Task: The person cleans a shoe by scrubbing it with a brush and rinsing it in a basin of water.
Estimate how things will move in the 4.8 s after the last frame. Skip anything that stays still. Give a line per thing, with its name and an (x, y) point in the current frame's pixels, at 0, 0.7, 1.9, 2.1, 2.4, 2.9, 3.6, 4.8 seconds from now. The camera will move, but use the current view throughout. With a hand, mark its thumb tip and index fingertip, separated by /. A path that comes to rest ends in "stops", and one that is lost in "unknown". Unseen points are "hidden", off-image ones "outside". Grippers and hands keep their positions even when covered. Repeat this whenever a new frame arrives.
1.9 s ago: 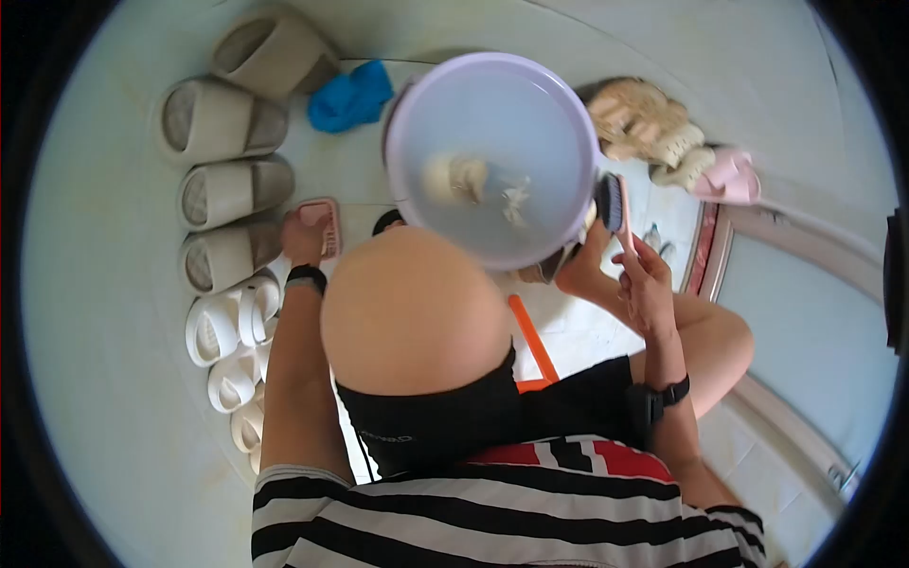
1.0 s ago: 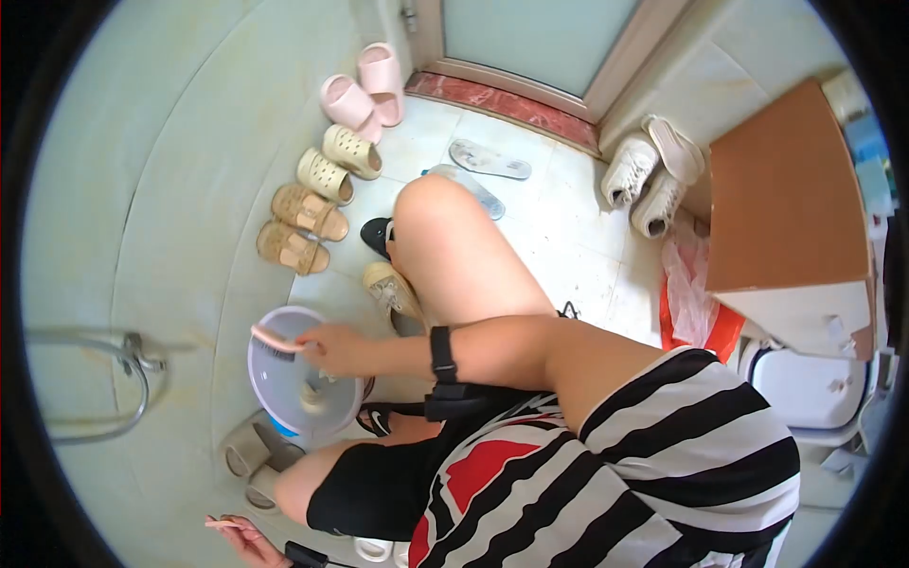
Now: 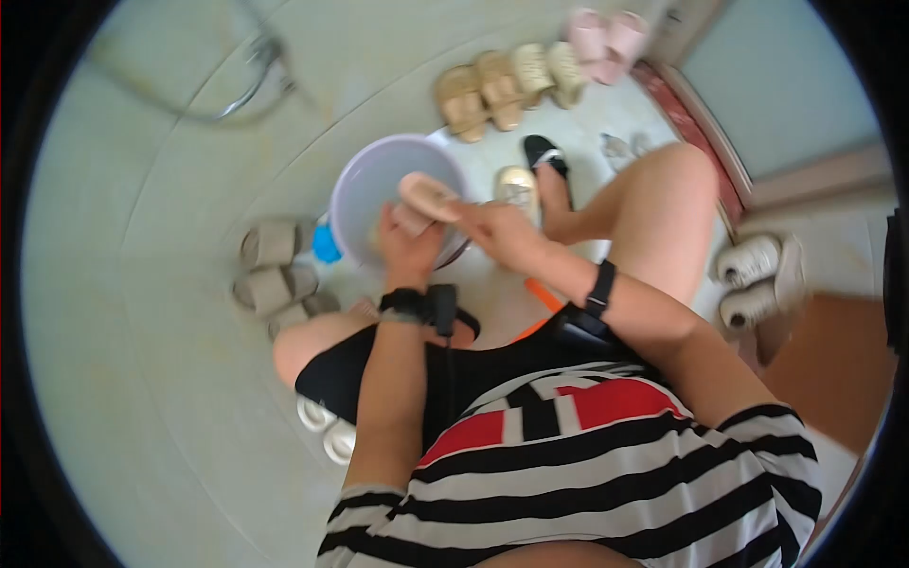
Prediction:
pink scrub brush: (432, 200) (417, 230) (416, 237) (420, 228) (421, 219) (406, 238) (412, 228) (413, 212)
left hand: (388, 201)/(418, 182) (381, 219)/(416, 197) (378, 220)/(412, 198) (373, 218)/(406, 192) (380, 214)/(417, 188) (368, 218)/(403, 191) (373, 219)/(405, 192) (368, 208)/(403, 184)
right hand: (462, 221)/(452, 203) (441, 243)/(431, 226) (441, 244)/(430, 231) (447, 231)/(433, 230) (445, 234)/(432, 212) (431, 248)/(417, 232) (438, 238)/(424, 223) (442, 231)/(429, 211)

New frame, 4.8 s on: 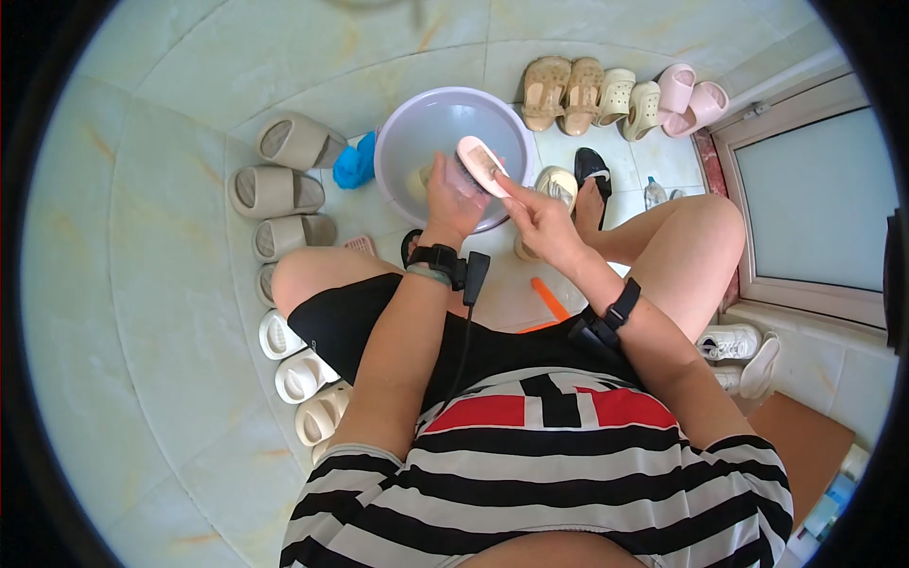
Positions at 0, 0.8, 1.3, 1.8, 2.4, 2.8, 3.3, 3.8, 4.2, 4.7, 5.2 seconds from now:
pink scrub brush: (486, 169) (465, 193) (539, 153) (561, 158) (586, 185) (591, 189) (636, 169) (649, 136) (590, 56) (553, 35) (491, 65)
cream lace-up sneaker: (552, 197) (552, 197) (552, 197) (552, 197) (552, 197) (556, 203) (589, 189) (566, 117) (493, 49) (442, 32) (449, 42)
soap bar: (459, 176) (313, 188) (222, 207) (360, 256) hidden hidden hidden hidden hidden hidden hidden
left hand: (435, 147)/(479, 139) (410, 153)/(459, 146) (233, 195)/(246, 187) (377, 274)/(372, 273) (309, 97)/(315, 91) (559, 186)/(561, 187) (582, 207)/(575, 205) (548, 147)/(548, 137) (453, 43)/(497, 40) (401, 27)/(445, 11) (358, 29)/(436, 6)
right hand: (508, 199)/(501, 175) (497, 213)/(485, 196) (562, 169)/(543, 163) (581, 173)/(573, 182) (560, 209)/(589, 187) (571, 218)/(580, 209) (599, 207)/(615, 207) (590, 175)/(604, 177) (510, 116)/(528, 107) (473, 100)/(497, 87) (525, 107)/(546, 59)

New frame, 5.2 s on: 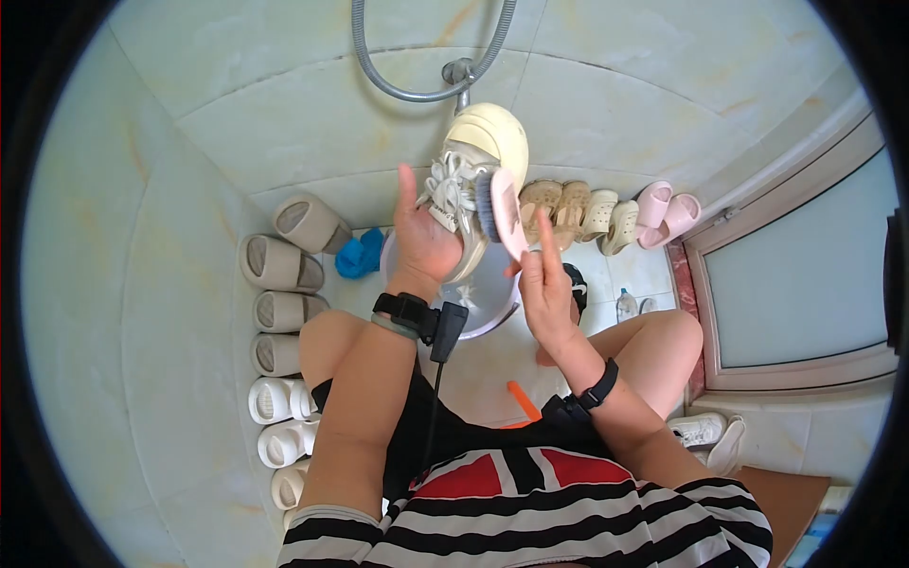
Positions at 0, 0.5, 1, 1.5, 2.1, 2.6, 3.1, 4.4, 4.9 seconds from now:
pink scrub brush: (504, 213) (485, 248) (516, 165) (482, 271) (485, 182) (509, 190) (512, 210) (507, 179) (511, 220)
cream lace-up sneaker: (472, 182) (474, 190) (473, 215) (463, 202) (474, 216) (478, 201) (459, 216) (467, 235) (471, 229)
left hand: (406, 162)/(470, 153) (422, 173)/(474, 164) (421, 181)/(481, 172) (404, 178)/(466, 166) (418, 180)/(480, 168) (478, 209)/(485, 200) (486, 238)/(492, 233) (498, 256)/(500, 257) (493, 257)/(490, 258)
right hand: (526, 252)/(547, 211) (493, 288)/(497, 248) (515, 226)/(518, 182) (495, 301)/(496, 259) (486, 229)/(495, 185) (525, 226)/(521, 192) (523, 243)/(521, 208) (514, 206)/(518, 170) (524, 273)/(534, 230)

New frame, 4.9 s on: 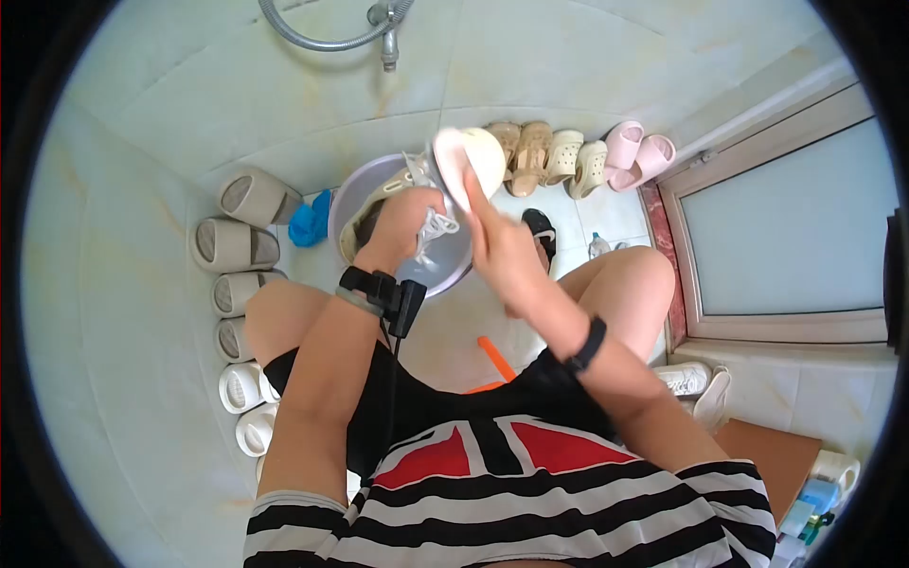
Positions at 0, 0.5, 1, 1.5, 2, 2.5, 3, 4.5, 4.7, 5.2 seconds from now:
pink scrub brush: (454, 170) (456, 156) (475, 160) (444, 226) (471, 162) (479, 136) (419, 181) (421, 196) (501, 168) (486, 145)
cream lace-up sneaker: (415, 185) (409, 183) (430, 186) (423, 174) (427, 164) (392, 185) (384, 189) (383, 196) (396, 191) (398, 202)
left hand: (440, 214)/(436, 214) (441, 206)/(442, 211) (411, 145)/(437, 142) (390, 138)/(416, 133) (414, 151)/(428, 149) (458, 193)/(453, 163) (449, 193)/(448, 155) (438, 217)/(444, 192) (440, 213)/(444, 186) (449, 206)/(453, 175)
right hand: (474, 230)/(483, 181) (467, 193)/(474, 151) (483, 209)/(483, 166) (470, 265)/(461, 223) (487, 211)/(488, 166) (496, 170)/(490, 132) (462, 215)/(448, 178) (463, 235)/(443, 196) (536, 196)/(519, 171) (511, 166)/(494, 141)

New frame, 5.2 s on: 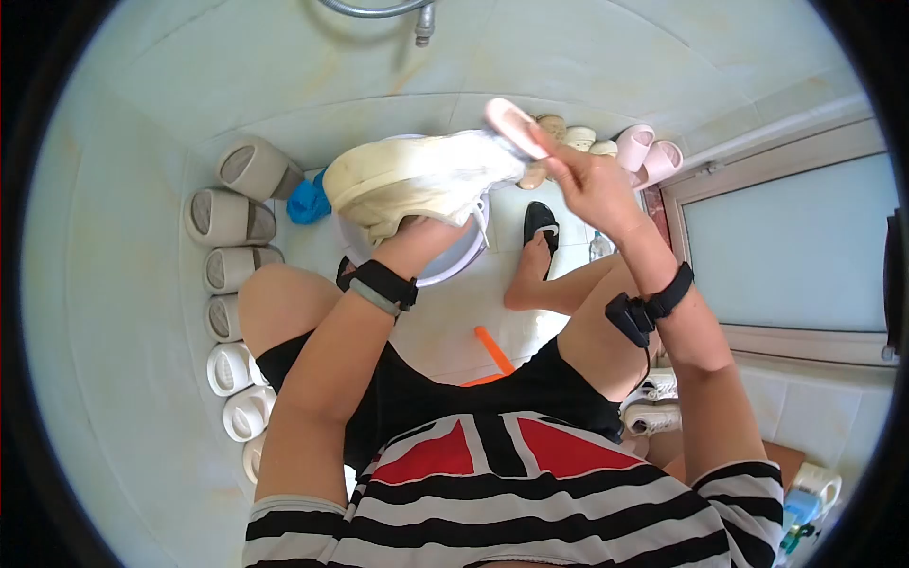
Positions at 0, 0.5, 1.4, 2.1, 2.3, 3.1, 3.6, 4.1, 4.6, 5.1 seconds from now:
pink scrub brush: (518, 132) (515, 99) (509, 102) (469, 149) (473, 134) (522, 108) (529, 112) (505, 101) (411, 192) (383, 219)
cream lace-up sneaker: (418, 182) (425, 167) (424, 175) (418, 152) (419, 156) (449, 148) (417, 150) (406, 170) (417, 186) (423, 190)
left hand: (470, 191)/(477, 159) (469, 177)/(471, 146) (464, 188)/(469, 184) (443, 172)/(444, 176) (439, 191)/(440, 195) (453, 134)/(466, 125) (469, 162)/(463, 130) (461, 176)/(457, 129) (474, 197)/(475, 170) (486, 217)/(490, 198)
right hand: (543, 156)/(527, 129) (541, 132)/(533, 106) (511, 140)/(526, 98) (477, 204)/(491, 150) (482, 177)/(495, 123) (537, 158)/(543, 113) (540, 154)/(547, 111) (519, 139)/(517, 103) (454, 235)/(425, 196) (441, 232)/(402, 210)

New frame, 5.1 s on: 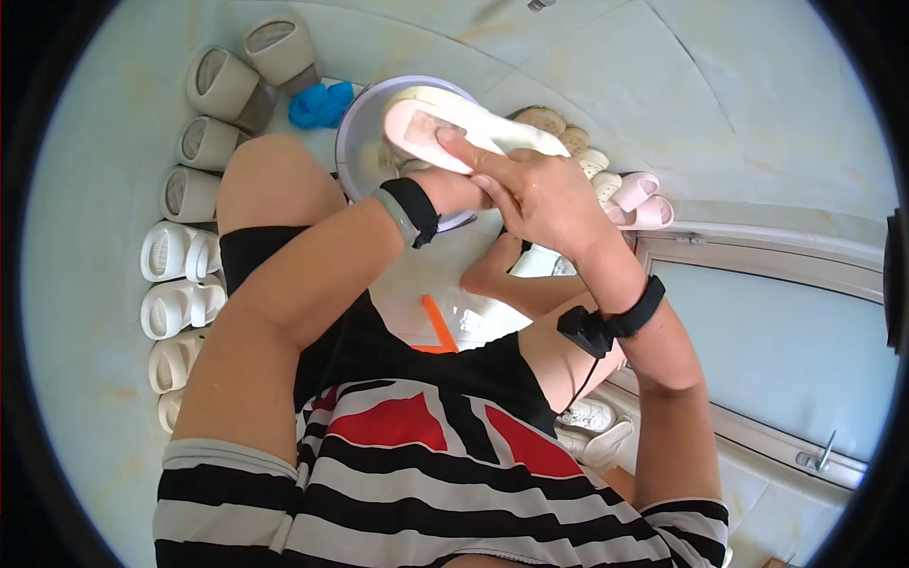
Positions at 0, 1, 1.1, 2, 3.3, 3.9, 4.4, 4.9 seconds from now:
pink scrub brush: (433, 138) (530, 154) (488, 141) (562, 105) (524, 168) (546, 187) (526, 154) (510, 112)
cream lace-up sneaker: (469, 133) (457, 115) (459, 114) (470, 115) (491, 121) (534, 117) (494, 102) (471, 87)
left hand: (521, 185)/(526, 171) (514, 154)/(526, 140) (518, 167)/(527, 151) (512, 155)/(513, 152) (461, 54)/(499, 60) (567, 113)/(564, 114) (510, 74)/(527, 100) (482, 51)/(515, 80)
right hand: (485, 177)/(459, 137) (551, 187)/(531, 155) (524, 174)/(500, 139) (552, 150)/(575, 111) (479, 183)/(546, 167) (538, 176)/(548, 166) (524, 193)/(536, 150) (508, 155)/(524, 113)

